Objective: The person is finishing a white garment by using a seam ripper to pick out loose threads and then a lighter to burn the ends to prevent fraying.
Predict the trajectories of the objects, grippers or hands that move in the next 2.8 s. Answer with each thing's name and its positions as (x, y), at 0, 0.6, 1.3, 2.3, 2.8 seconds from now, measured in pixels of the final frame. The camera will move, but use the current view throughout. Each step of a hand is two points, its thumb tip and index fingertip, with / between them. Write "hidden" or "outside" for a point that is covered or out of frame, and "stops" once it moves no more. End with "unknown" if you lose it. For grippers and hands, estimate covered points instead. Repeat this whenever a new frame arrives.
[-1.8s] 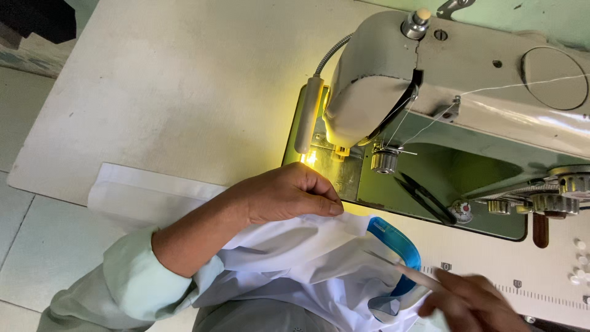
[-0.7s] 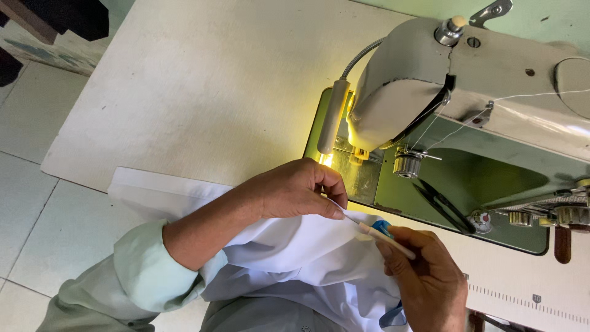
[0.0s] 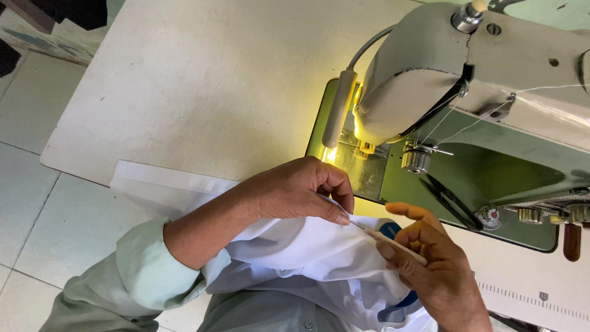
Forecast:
white shirt with blue trim: (295, 251) (294, 249) (291, 250) (316, 247) (299, 246)
seam ripper with wooden handle: (389, 243) (386, 234) (378, 238) outside outside
left hand: (347, 227)/(348, 219) (340, 220)/(346, 218) (345, 229)/(346, 231) (336, 205)/(325, 208) (326, 208)/(322, 207)
right hand: (385, 251)/(393, 265) (392, 242)/(412, 255) (391, 249)/(406, 266) (581, 296)/outside (358, 279)/(372, 262)

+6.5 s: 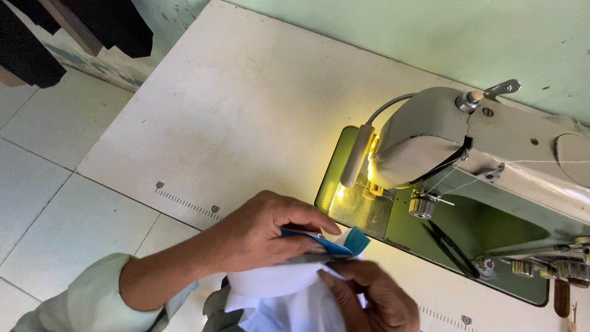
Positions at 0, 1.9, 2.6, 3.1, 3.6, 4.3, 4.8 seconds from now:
white shirt with blue trim: (281, 290) (281, 200) (261, 187) (252, 180) (257, 182) (262, 180) (268, 197)
left hand: (321, 249)/(336, 238) (240, 172)/(247, 163) (428, 278)/(413, 279) (415, 285)/(413, 286) (413, 280)/(415, 279) (414, 297)/(401, 285) (371, 257)/(357, 249)
right hand: (320, 287)/(329, 279) (462, 327)/(470, 321) (486, 312)/(450, 286) (420, 291)/(424, 277) (477, 309)/(456, 291) (461, 325)/(473, 316) (497, 331)/(510, 327)

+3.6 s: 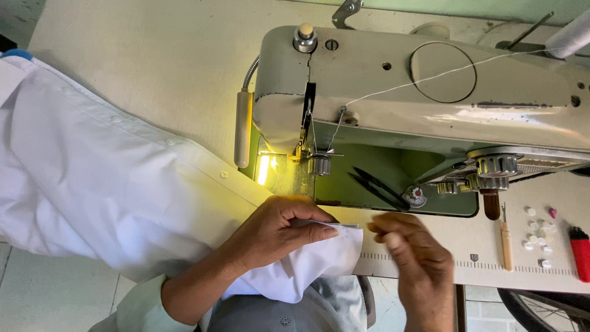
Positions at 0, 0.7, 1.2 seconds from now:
white shirt with blue trim: (134, 194) (135, 190) (165, 201)
left hand: (334, 237)/(339, 234) (330, 257)/(321, 246) (291, 227)/(279, 222)
right hand: (398, 244)/(384, 229) (385, 264)/(394, 253) (431, 252)/(441, 244)

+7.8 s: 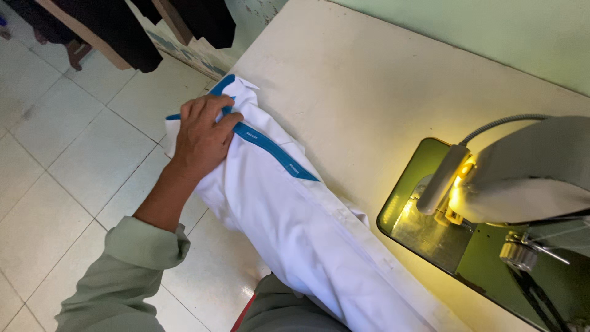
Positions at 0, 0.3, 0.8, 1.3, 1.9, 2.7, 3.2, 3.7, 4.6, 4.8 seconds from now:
white shirt with blue trim: (281, 217) (301, 230) (299, 225) (318, 232) (313, 230) (344, 241) (365, 244) (339, 236) (296, 211) (300, 215)
left hand: (232, 126)/(239, 123) (291, 185)/(305, 180) (409, 318)/(415, 318) (440, 308)/(433, 321) (443, 315)/(435, 304) (427, 298)/(417, 289) (438, 317)/(448, 315) outside (447, 312)/(450, 307) (446, 292)/(449, 292)

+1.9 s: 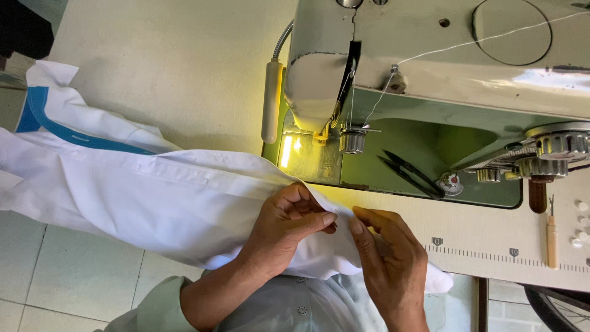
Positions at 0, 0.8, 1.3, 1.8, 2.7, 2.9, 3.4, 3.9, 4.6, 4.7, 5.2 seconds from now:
white shirt with blue trim: (184, 203) (219, 199) (228, 192) (206, 196) (158, 193) (162, 195) (159, 192) (150, 191) stops
red lighter: hidden outside outside outside (399, 223) (399, 220) (366, 241) (361, 229) (360, 225) (358, 223) (348, 225)
left hand: (333, 220)/(326, 215) (323, 213)/(314, 210) (325, 225)/(330, 218) (356, 232)/(379, 231) (324, 216)/(325, 211) (317, 200)/(318, 198) (322, 227)/(327, 238) (315, 238)/(316, 223) (326, 220)/(296, 206) (328, 224)/(303, 208) (331, 225)/(311, 210)
right hand: (358, 229)/(359, 217) (346, 218)/(349, 210) outside outside (371, 227)/(372, 223) (372, 225)/(375, 219) (338, 244)/(341, 238) (336, 238)/(338, 235) (373, 215)/(353, 211) (370, 215)/(353, 214) (362, 199)/(350, 238)

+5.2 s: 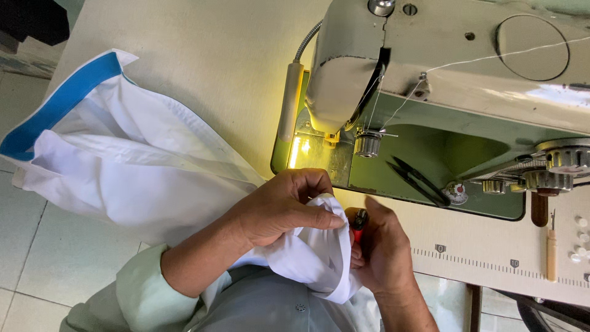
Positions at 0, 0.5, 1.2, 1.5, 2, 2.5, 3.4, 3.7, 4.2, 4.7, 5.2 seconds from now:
white shirt with blue trim: (166, 180) (168, 179) (167, 180) (160, 184) (164, 187) (170, 187) (185, 189) (187, 188) (184, 188) (184, 190) (188, 198)
red lighter: (358, 228) (353, 231) (371, 217) (420, 247) (378, 237) (380, 234) (356, 230) (359, 231) (352, 233) (376, 224) (422, 248)
left hand: (339, 227)/(320, 212) (341, 228)/(321, 213) (343, 229)/(328, 216) (318, 220)/(317, 216) (327, 236)/(324, 239) (313, 233)/(302, 224) (335, 231)/(325, 216) (337, 231)/(323, 214) (334, 230)/(324, 215) (331, 233)/(322, 220) (324, 227)/(320, 239)
right hand: (368, 204)/(355, 242) (353, 221)/(359, 243) (363, 225)/(345, 218) (378, 259)/(394, 259) (337, 245)/(344, 237) (341, 240)/(347, 236) (361, 212)/(363, 237) (363, 221)/(358, 242) (356, 233)/(349, 220) (346, 240)/(353, 236) (381, 256)/(387, 225)

